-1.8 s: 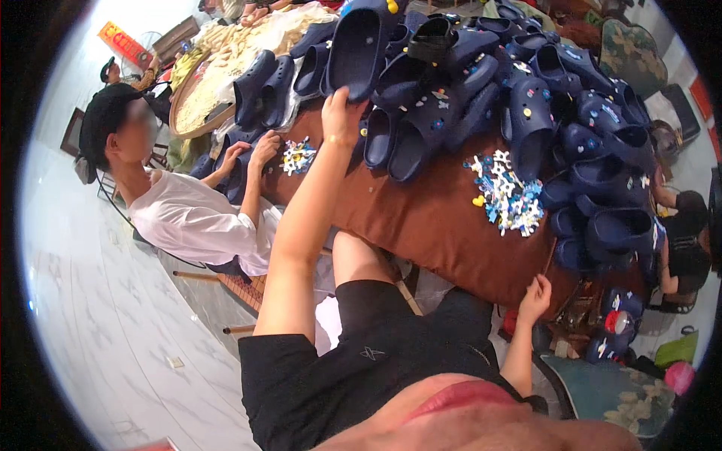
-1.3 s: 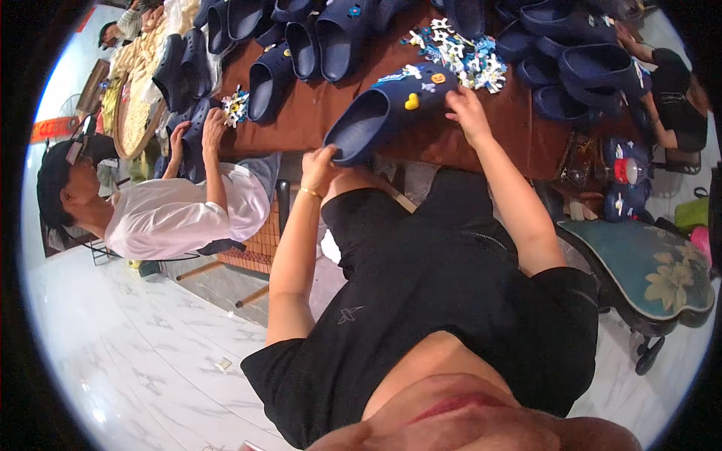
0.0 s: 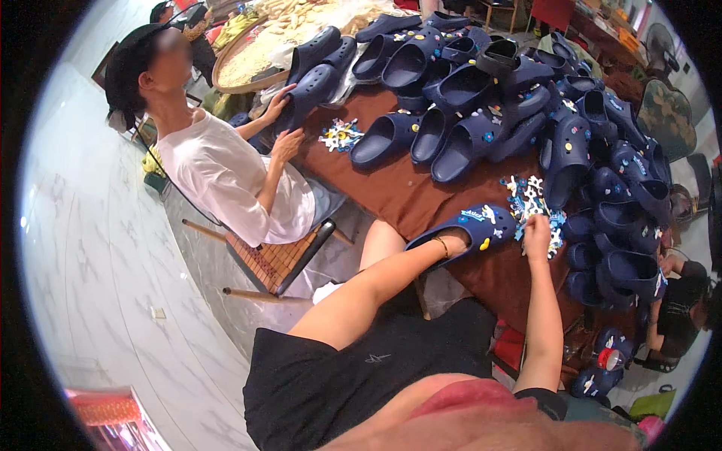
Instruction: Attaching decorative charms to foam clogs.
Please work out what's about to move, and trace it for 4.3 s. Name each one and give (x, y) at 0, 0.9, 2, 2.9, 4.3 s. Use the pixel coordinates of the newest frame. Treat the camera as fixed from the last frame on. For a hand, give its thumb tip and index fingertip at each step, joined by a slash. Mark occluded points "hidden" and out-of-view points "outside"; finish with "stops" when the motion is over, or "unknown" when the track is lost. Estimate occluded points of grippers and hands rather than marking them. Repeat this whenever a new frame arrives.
navy foam clog with yellow heart charm: (472, 231) (456, 237) hidden hidden (465, 230)
blue and white lettering charm: (478, 214) (478, 214) (461, 216) hidden hidden
left hand: (497, 234)/(499, 224) (476, 247)/(486, 227) unknown
right hand: (532, 227)/(532, 225) (475, 205)/(484, 206) (458, 209)/(463, 210) (502, 221)/(505, 212) (534, 242)/(538, 238)

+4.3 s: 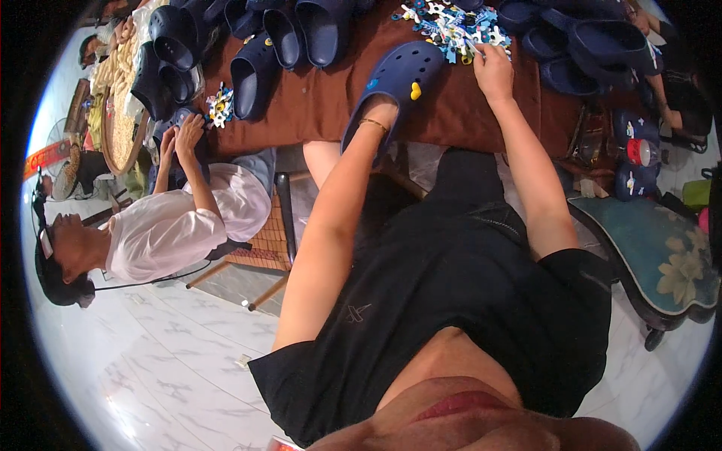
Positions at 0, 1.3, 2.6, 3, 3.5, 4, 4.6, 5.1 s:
navy foam clog with yellow heart charm: (395, 88) (393, 88) (394, 90) (401, 87) (396, 87) (393, 89) (391, 85) (383, 98)
small green charm: hidden (448, 42) (420, 69) stops
small round yellow charm: hidden hidden hidden hidden hidden hidden (445, 44) (373, 72)
left hand: (401, 100)/(392, 91) (404, 100)/(405, 88) (414, 109)/(410, 98) (416, 104)/(416, 91) (419, 85)/(418, 71) (425, 78)/(428, 60) (433, 69)/(437, 55) (422, 87)/(425, 71)
right hand: (476, 55)/(478, 49) (453, 47)/(449, 41) (429, 71)/(439, 58) (432, 72)/(450, 60) (430, 69)/(451, 66) (468, 75)/(474, 73) (449, 49)/(453, 44) (386, 68)/(396, 68)

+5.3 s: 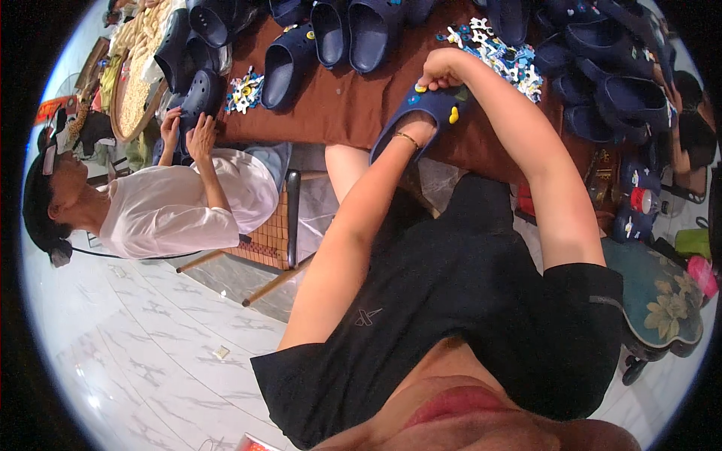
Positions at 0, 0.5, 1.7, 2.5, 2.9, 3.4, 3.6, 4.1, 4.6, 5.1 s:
navy foam clog with yellow heart charm: (423, 113) (420, 122) (421, 115) (417, 113) (415, 115) (433, 100) (421, 90) outside outside outside
small round yellow charm: (421, 87) (418, 92) (416, 92) (419, 90) (415, 90) (407, 92) (407, 92) hidden hidden hidden
left hand: (454, 117)/(459, 101) (449, 123)/(448, 102) (446, 117)/(447, 98) (443, 113)/(443, 96) (443, 118)/(442, 93) (436, 114)/(437, 104) (430, 109)/(429, 104) (492, 117)/(489, 84) (386, 48)/(377, 22) outside
right hand: (420, 87)/(432, 88) (426, 97)/(441, 93) (421, 92)/(419, 85) (422, 89)/(423, 78) (427, 89)/(423, 79) (450, 158)/(458, 140) (436, 167)/(457, 135) (527, 35)/(545, 23) (487, 101)/(486, 97) (492, 143)/(492, 139)

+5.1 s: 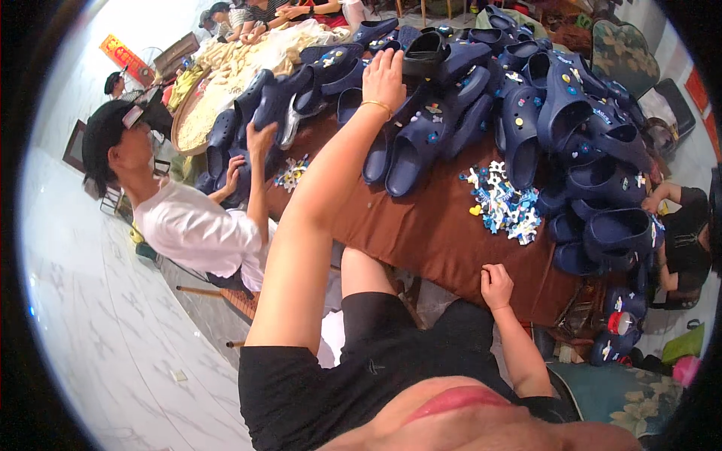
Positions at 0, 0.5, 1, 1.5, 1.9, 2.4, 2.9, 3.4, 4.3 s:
black foam clog: (424, 53) (428, 50) (446, 137) (429, 242) (429, 212) (429, 232) (442, 224) (431, 234) (438, 229)
left hand: (402, 85)/(401, 54) (409, 82)/(413, 65) (410, 190)/(413, 181) (402, 295)/(410, 282) (432, 236)/(437, 232) (441, 236)/(443, 228) (436, 243)/(438, 238) (437, 247)/(438, 247) (442, 247)/(444, 237)
right hand: (487, 272)/(488, 268) (485, 272)/(486, 269) (485, 271)/(485, 269) (495, 248)/(495, 245) (446, 194)/(447, 183) (427, 202)/(435, 191) (460, 181)/(464, 183) (455, 217)/(452, 207) (497, 219)/(511, 215)

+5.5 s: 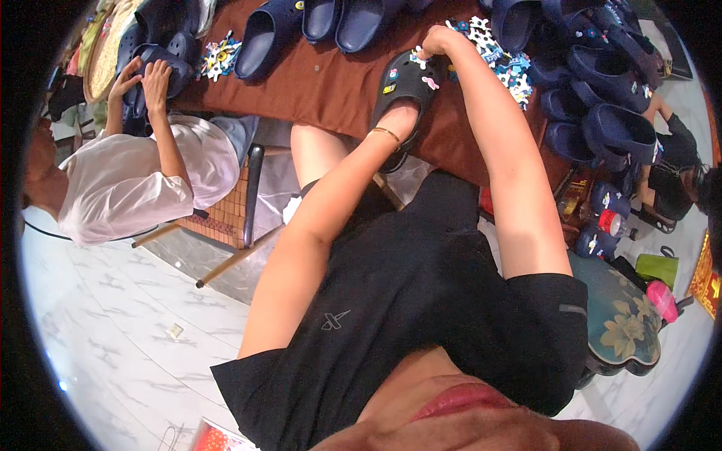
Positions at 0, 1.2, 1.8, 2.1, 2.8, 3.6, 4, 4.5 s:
black foam clog: (405, 97) (540, 142) (664, 152) (664, 125) stops
navy foam clog: outside outside outside outside outside (405, 108) (387, 107) (403, 99)
white cartoon charm: (419, 58) (550, 103) hidden hidden hidden hidden hidden hidden
left hand: (414, 116)/(413, 118) (479, 167)/(488, 156) (380, 90)/(388, 69) (351, 23)/outside outside (338, 137)/(346, 125) (406, 112)/(406, 105) (410, 105)/(408, 100)
right hand: (417, 61)/(430, 50) (465, 164)/(502, 144) (627, 106)/(631, 107) (619, 115)/(624, 115) (523, 170)/(521, 166) (469, 90)/(475, 80) (419, 80)/(421, 80) (431, 74)/(439, 78)

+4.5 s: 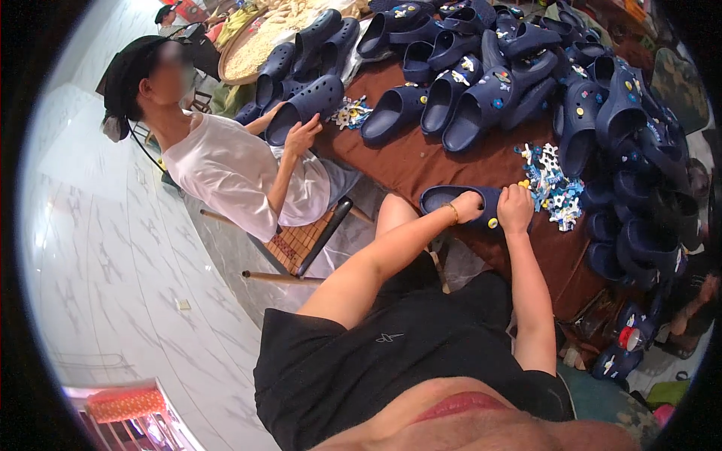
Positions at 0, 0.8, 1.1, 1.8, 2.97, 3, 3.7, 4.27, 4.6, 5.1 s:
navy foam clog: (479, 205) (481, 192) (476, 192) (473, 195) (462, 195) (463, 194) (475, 187) (474, 185) (485, 197) (483, 198)
round yellow and white charm: (493, 223) (489, 206) (488, 200) hidden hidden hidden hidden hidden hidden hidden
round yellow and white charm: (519, 223) (519, 223) (519, 223) (517, 185) hidden hidden hidden hidden hidden hidden
left hand: (484, 212)/(483, 208) (477, 200)/(476, 199) (475, 201)/(466, 203) (471, 198)/(462, 200) (457, 200)/(451, 201) (458, 201)/(451, 204) (473, 208)/(467, 205) (476, 204)/(470, 201) (484, 215)/(481, 211) (485, 219)/(476, 217)
right hand: (506, 189)/(512, 194) (492, 190)/(494, 194) (486, 194)/(492, 206) (507, 181)/(513, 190) (522, 188)/(522, 184) (525, 191)/(524, 187) (522, 145)/(538, 135) (527, 181)/(529, 171) (542, 199)/(543, 182) (528, 216)/(529, 216)

